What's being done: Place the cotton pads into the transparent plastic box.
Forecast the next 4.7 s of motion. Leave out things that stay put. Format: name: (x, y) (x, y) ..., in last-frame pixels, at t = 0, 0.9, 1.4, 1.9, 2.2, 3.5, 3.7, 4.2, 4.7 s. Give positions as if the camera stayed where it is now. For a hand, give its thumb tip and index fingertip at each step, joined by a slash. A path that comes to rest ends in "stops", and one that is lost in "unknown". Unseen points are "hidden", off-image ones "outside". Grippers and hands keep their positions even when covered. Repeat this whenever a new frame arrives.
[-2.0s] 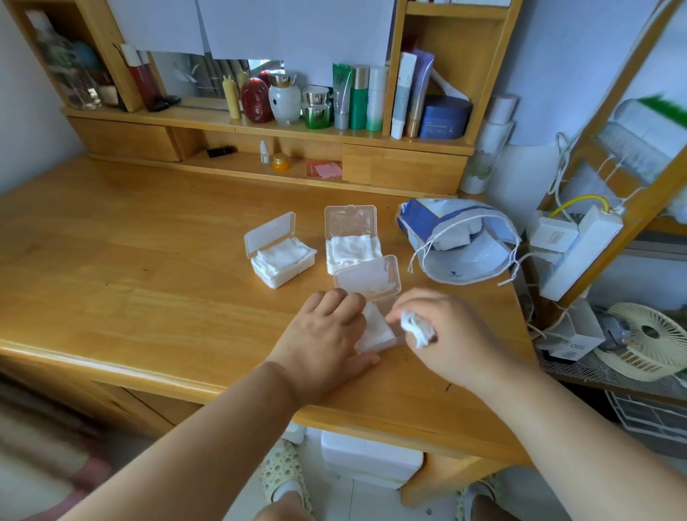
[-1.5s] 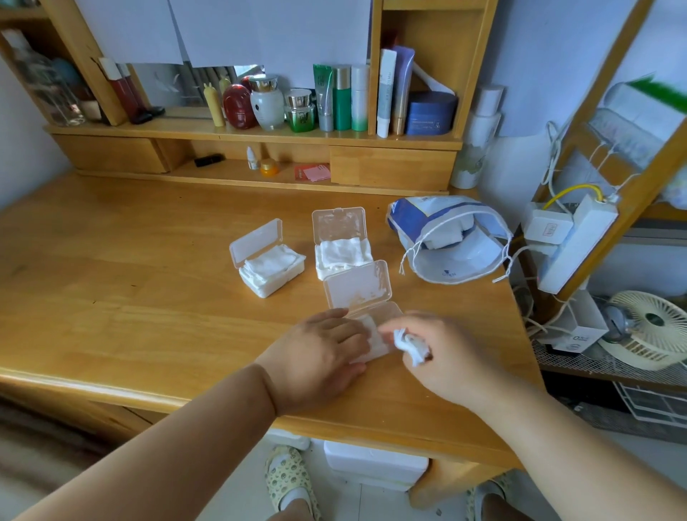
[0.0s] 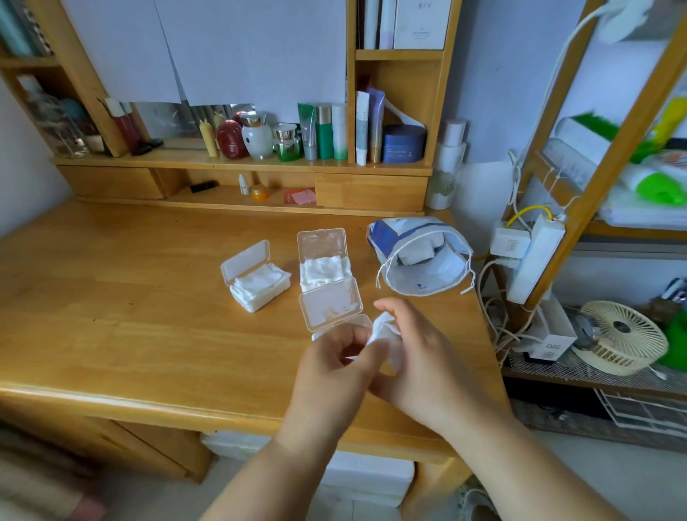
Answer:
small stack of white cotton pads: (384, 336) (377, 343) (367, 339) (381, 353) (377, 348) (376, 364) (379, 371) (379, 363) (383, 386)
left hand: (387, 341)/(390, 352) (354, 310)/(373, 327) (341, 314)/(368, 324) (395, 359)/(367, 316) (354, 338)/(352, 313) (383, 343)/(396, 343) (393, 351)/(405, 360) (398, 350)/(393, 320) (375, 350)/(394, 369)
right hand: (354, 374)/(368, 303) (387, 341)/(387, 329) (382, 361)/(357, 335) (372, 333)/(373, 335) (385, 346)/(388, 333) (406, 343)/(405, 347) (392, 349)/(391, 348) (386, 342)/(386, 340) (396, 359)/(390, 353)

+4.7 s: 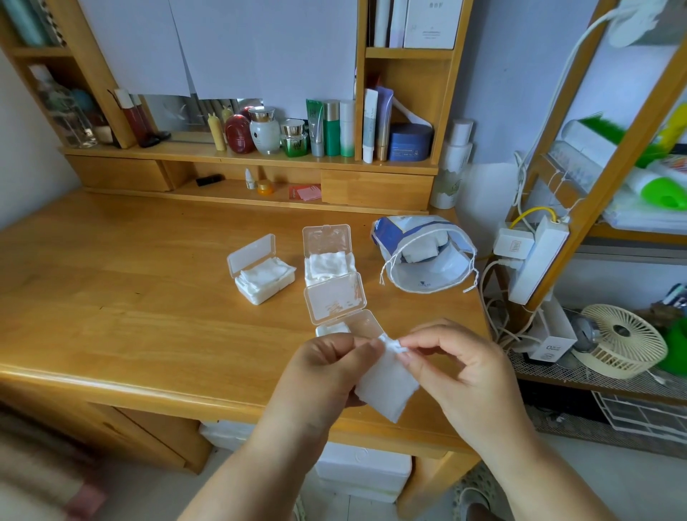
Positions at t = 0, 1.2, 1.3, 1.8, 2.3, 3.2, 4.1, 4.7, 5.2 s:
small stack of white cotton pads: (386, 378) (410, 402) (411, 405) (408, 408) (409, 417) (407, 408) (409, 382) (385, 378) (388, 365)
left hand: (379, 343)/(398, 362) (388, 348)/(403, 379) (391, 347)/(410, 371) (367, 355)/(379, 335) (408, 400)/(395, 332) (418, 394)/(421, 385) (378, 374)/(404, 375) (381, 383)/(386, 385) (390, 380)/(396, 367)
right hand: (400, 352)/(394, 346) (421, 386)/(417, 360) (422, 392)/(413, 361) (431, 407)/(417, 362) (415, 395)/(394, 329) (396, 377)/(395, 338) (410, 366)/(386, 360) (402, 372)/(410, 357) (383, 366)/(386, 378)

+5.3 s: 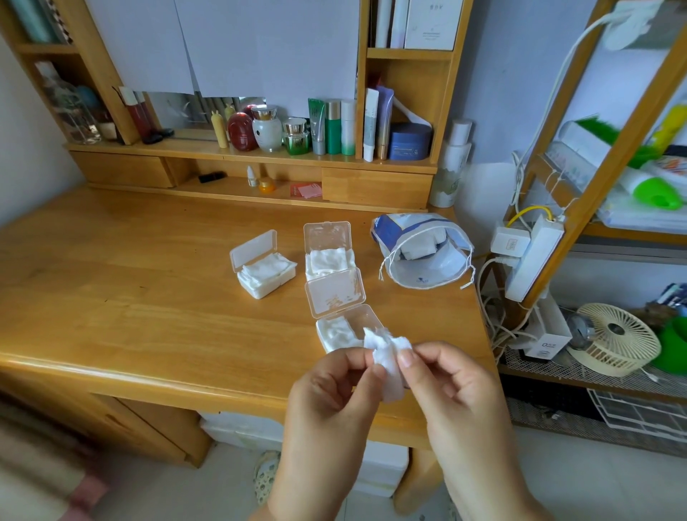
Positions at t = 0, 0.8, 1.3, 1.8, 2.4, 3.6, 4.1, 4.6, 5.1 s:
clear plastic box with hinged lid: (343, 313) hidden hidden hidden hidden (345, 326) stops
small stack of white cotton pads: (386, 360) (403, 387) (407, 381) (409, 383) (398, 368) (353, 345) (361, 349) stops
left hand: (381, 367)/(394, 362) (376, 381)/(384, 388) (379, 373)/(396, 386) (396, 388)/(393, 377) (388, 374)/(384, 370) (351, 369)/(345, 351) (354, 372)/(352, 355) (355, 376)/(366, 363) (352, 378)/(356, 352)
right hand: (397, 352)/(390, 360) (417, 377)/(420, 355) (398, 386)/(400, 378) (417, 383)/(418, 343) (396, 363)/(389, 362) (367, 371)/(355, 359) (379, 368)/(380, 370) (374, 374)/(369, 371) (377, 375)/(371, 372)

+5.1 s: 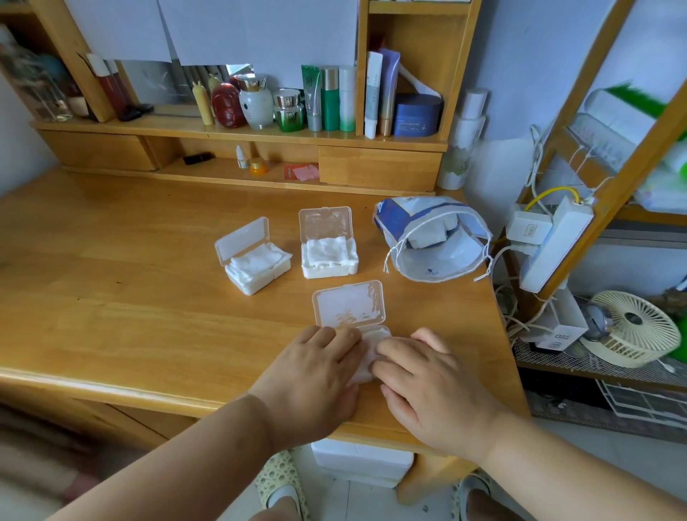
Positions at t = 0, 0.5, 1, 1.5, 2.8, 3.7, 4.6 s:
clear plastic box with hinged lid: (353, 329) (354, 323) (356, 331) (356, 327) (365, 329) (387, 342) (387, 342)
blue and white drawstring bag: (433, 237) (433, 237) (433, 237) (433, 237) (433, 237) (435, 225) (433, 211)
small stack of white cotton pads: (368, 354) (372, 351) (375, 358) (372, 352) (373, 353) (387, 356) (387, 356)
left hand: (356, 388)/(359, 356) (360, 389)/(370, 363) (345, 403)/(364, 383) (350, 390)/(359, 377) (341, 386)/(345, 377) (437, 263)/(414, 247) (422, 227)/(414, 240)
right hand: (384, 383)/(376, 380) (380, 379)/(378, 385) (377, 377)/(401, 378) (395, 381)/(396, 372) (398, 373)/(393, 370) (453, 279)/(461, 241) (472, 247)/(465, 219)

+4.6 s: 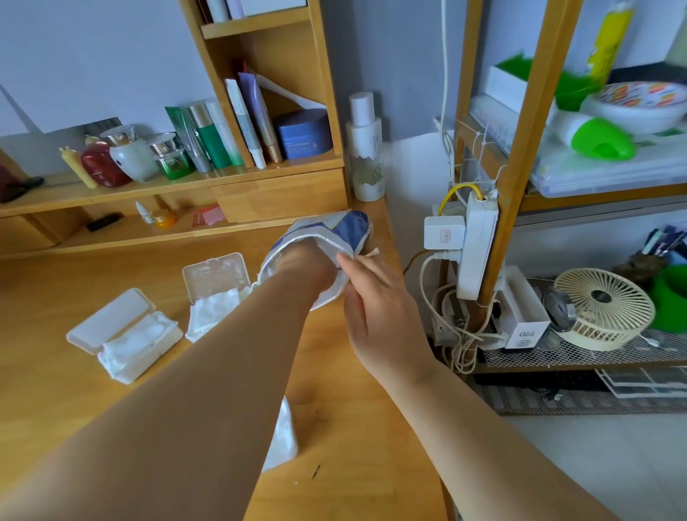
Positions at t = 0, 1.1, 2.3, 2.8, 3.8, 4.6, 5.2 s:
blue and white drawstring bag: (322, 242) (329, 262) (276, 290) (314, 256) (334, 253) (346, 267) (329, 269)
bunch of white cotton pads: hidden (290, 283) (302, 368) (362, 331) (374, 324) (160, 313) (141, 399)
left hand: (322, 258)/(317, 274) (277, 317)/(277, 279) (204, 412)/(211, 389) (315, 301)/(328, 281) (320, 268)/(335, 258) (182, 319)/(198, 311) (165, 396)/(188, 381)
right hand: (356, 282)/(343, 250) (355, 291)/(366, 269) (299, 363)/(295, 374) (357, 320)/(365, 309) (367, 319)/(375, 318) (345, 292)/(363, 295) (281, 331)/(254, 382)

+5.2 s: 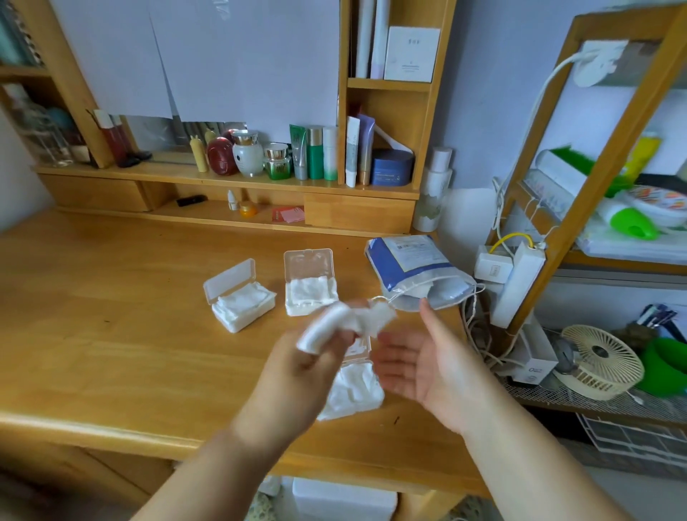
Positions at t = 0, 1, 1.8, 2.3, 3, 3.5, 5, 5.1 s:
bunch of white cotton pads: (335, 324) (413, 407) (386, 435) (384, 438) (386, 442) (387, 392) (350, 400) (354, 400)
single white cotton pad: hidden (347, 412) (345, 387) (340, 385) (347, 389) (344, 394) hidden hidden
left hand: (348, 326)/(372, 318) (325, 403)/(309, 393) (319, 378)/(327, 376) (332, 410)/(330, 409) (313, 436)/(330, 406) (334, 429)/(345, 399) (375, 415)/(357, 389) (358, 410)/(367, 384)
right hand: (409, 305)/(372, 340) (426, 410)/(376, 389) (394, 421)/(359, 399) (391, 423)/(364, 411) (393, 424)/(363, 406) (392, 392)/(379, 389) (367, 428)/(353, 396) (366, 423)/(362, 387)

